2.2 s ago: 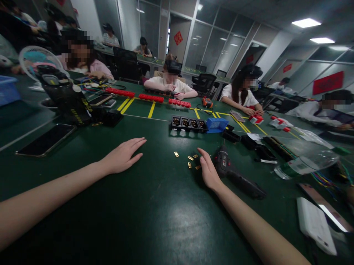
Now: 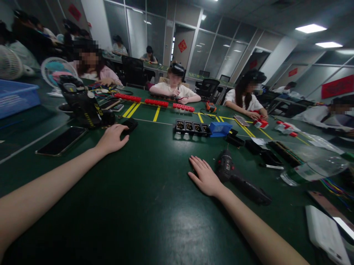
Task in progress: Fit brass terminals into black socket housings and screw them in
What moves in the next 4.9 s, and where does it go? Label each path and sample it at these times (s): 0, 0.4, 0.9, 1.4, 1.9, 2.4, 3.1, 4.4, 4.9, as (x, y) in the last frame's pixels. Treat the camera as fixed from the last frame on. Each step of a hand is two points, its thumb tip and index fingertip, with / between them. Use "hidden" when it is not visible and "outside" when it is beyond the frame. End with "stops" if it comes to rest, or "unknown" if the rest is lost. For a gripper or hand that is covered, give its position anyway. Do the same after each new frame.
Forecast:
black socket housing: (129, 126) (134, 131) (154, 147) (149, 143) (157, 132) stops
left hand: (129, 136)/(128, 129) (133, 136)/(127, 123) (140, 152)/(148, 146) (144, 150)/(144, 139) (157, 137)/(150, 128) (137, 129)/(136, 124) (167, 177)/(175, 163) (162, 172)/(169, 170) (163, 171)/(165, 169)

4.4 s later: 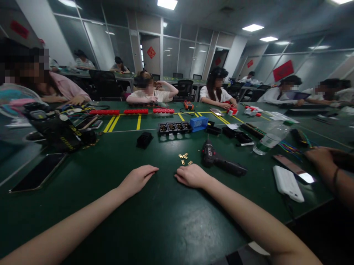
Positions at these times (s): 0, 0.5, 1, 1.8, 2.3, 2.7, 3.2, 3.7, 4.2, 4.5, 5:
left hand: (153, 173)/(160, 170) (155, 172)/(157, 170) (153, 173)/(157, 173) (154, 173)/(157, 172) (156, 174)/(157, 174) (157, 175)/(155, 174) (156, 174)/(157, 173) (156, 174)/(157, 173) (154, 171)/(151, 175) (157, 178)/(159, 177) (156, 175)/(158, 174)
right hand: (175, 177)/(181, 177) (169, 178)/(173, 179) (191, 152)/(187, 161) (184, 168)/(182, 160) (185, 156)/(185, 165) (186, 160)/(184, 163) (188, 156)/(189, 166) (186, 157)/(191, 168) (185, 158)/(189, 169) (184, 159)/(187, 171) (183, 160)/(186, 172)

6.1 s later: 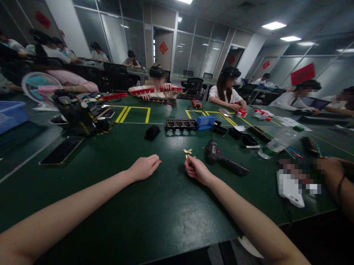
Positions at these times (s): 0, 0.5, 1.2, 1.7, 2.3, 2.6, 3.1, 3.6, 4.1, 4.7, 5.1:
bunch of small brass screws: hidden (167, 177) hidden hidden hidden (148, 155) (150, 155) (151, 159) hidden hidden hidden
left hand: (161, 162)/(157, 166) (167, 175)/(163, 181) (167, 175)/(158, 182) (163, 167)/(158, 173) (159, 158)/(156, 166) (156, 150)/(146, 158) (155, 150)/(150, 156) (157, 152)/(148, 161) (159, 154)/(149, 163) stops
right hand: (187, 154)/(187, 166) (168, 184)/(170, 185) (178, 174)/(175, 171) (193, 149)/(193, 153) (195, 151)/(195, 152) (190, 153)/(191, 156) (189, 154)/(186, 154) (184, 161)/(185, 164) (191, 158)/(191, 156) (190, 157)/(192, 159) (187, 160)/(191, 164)

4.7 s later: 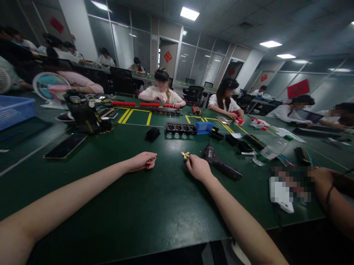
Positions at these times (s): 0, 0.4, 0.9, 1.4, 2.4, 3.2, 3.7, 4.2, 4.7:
right hand: (187, 159)/(189, 161) (184, 162)/(188, 166) (192, 157)/(193, 158) (187, 164)/(189, 163) (188, 158)/(189, 158) (205, 148)/(205, 147) (186, 158)/(184, 156) (186, 159)/(186, 159) (199, 151)/(199, 156)

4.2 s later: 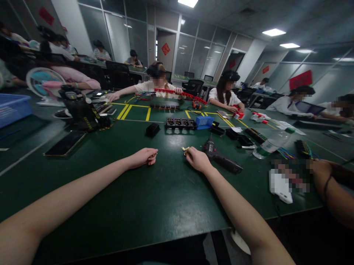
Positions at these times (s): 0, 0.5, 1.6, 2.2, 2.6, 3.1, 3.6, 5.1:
black socket housing: (153, 130) (153, 130) (153, 130) (153, 130) (153, 130) (153, 130) (153, 130) (152, 146)
left hand: (160, 150)/(151, 158) (160, 150)/(151, 158) (162, 152)/(153, 161) (177, 158)/(168, 163) (185, 156)/(182, 159) (184, 154)/(182, 158) (185, 151)/(181, 154) (141, 149)/(153, 149)
right hand: (187, 154)/(186, 154) (200, 146)/(200, 150) (185, 159)/(186, 160) (201, 148)/(202, 150) (190, 154)/(191, 156) (195, 155)/(196, 154) (197, 155)/(198, 156) (180, 157)/(182, 146)

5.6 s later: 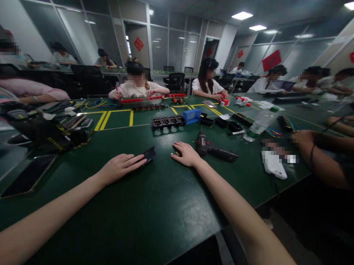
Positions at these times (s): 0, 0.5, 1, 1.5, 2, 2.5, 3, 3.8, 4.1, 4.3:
left hand: (129, 163)/(144, 162) (130, 164)/(145, 162) (131, 161)/(139, 150) (129, 159)/(135, 146) (129, 162)/(137, 148) (131, 161)/(137, 149) stops
right hand: (171, 156)/(173, 145) (177, 156)/(177, 149) (180, 150)/(178, 149) (177, 151)/(177, 151) (180, 150)/(180, 151) stops

